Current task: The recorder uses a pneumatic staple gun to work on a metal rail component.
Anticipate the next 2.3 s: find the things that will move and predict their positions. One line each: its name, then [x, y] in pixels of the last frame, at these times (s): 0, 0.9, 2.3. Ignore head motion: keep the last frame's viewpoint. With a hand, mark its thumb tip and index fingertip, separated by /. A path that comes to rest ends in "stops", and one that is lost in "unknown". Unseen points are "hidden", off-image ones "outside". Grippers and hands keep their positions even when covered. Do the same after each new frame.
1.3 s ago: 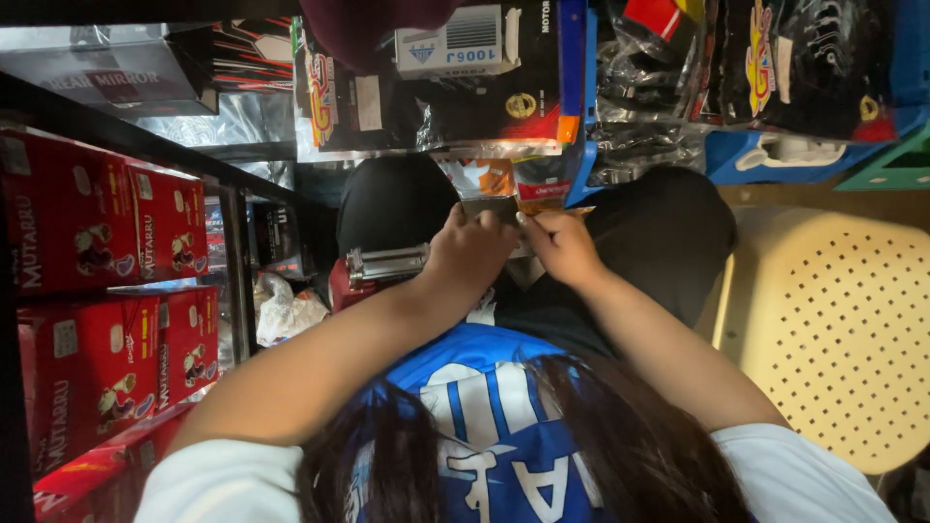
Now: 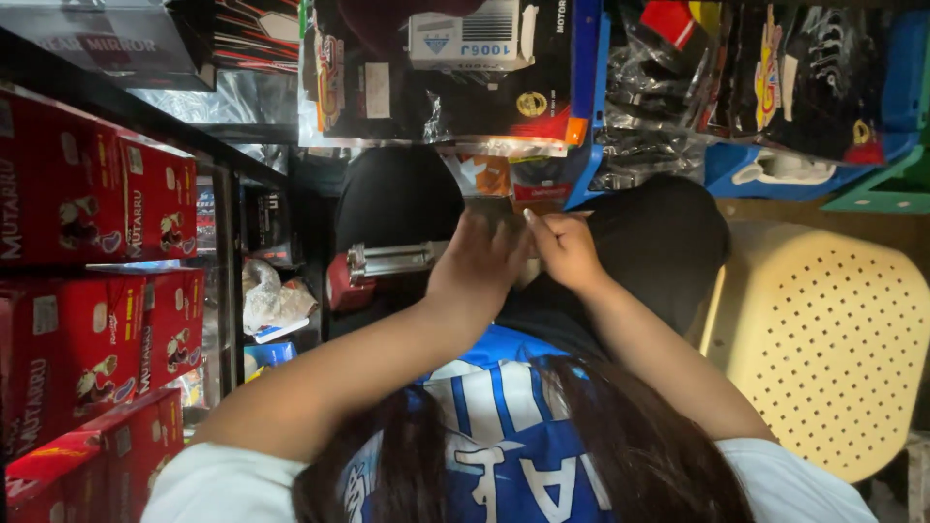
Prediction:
red and silver pneumatic staple gun: [414, 263] [436, 282] [411, 241]
left hand: [502, 274]/[525, 226] [369, 260]/[421, 261] [475, 252]/[482, 222]

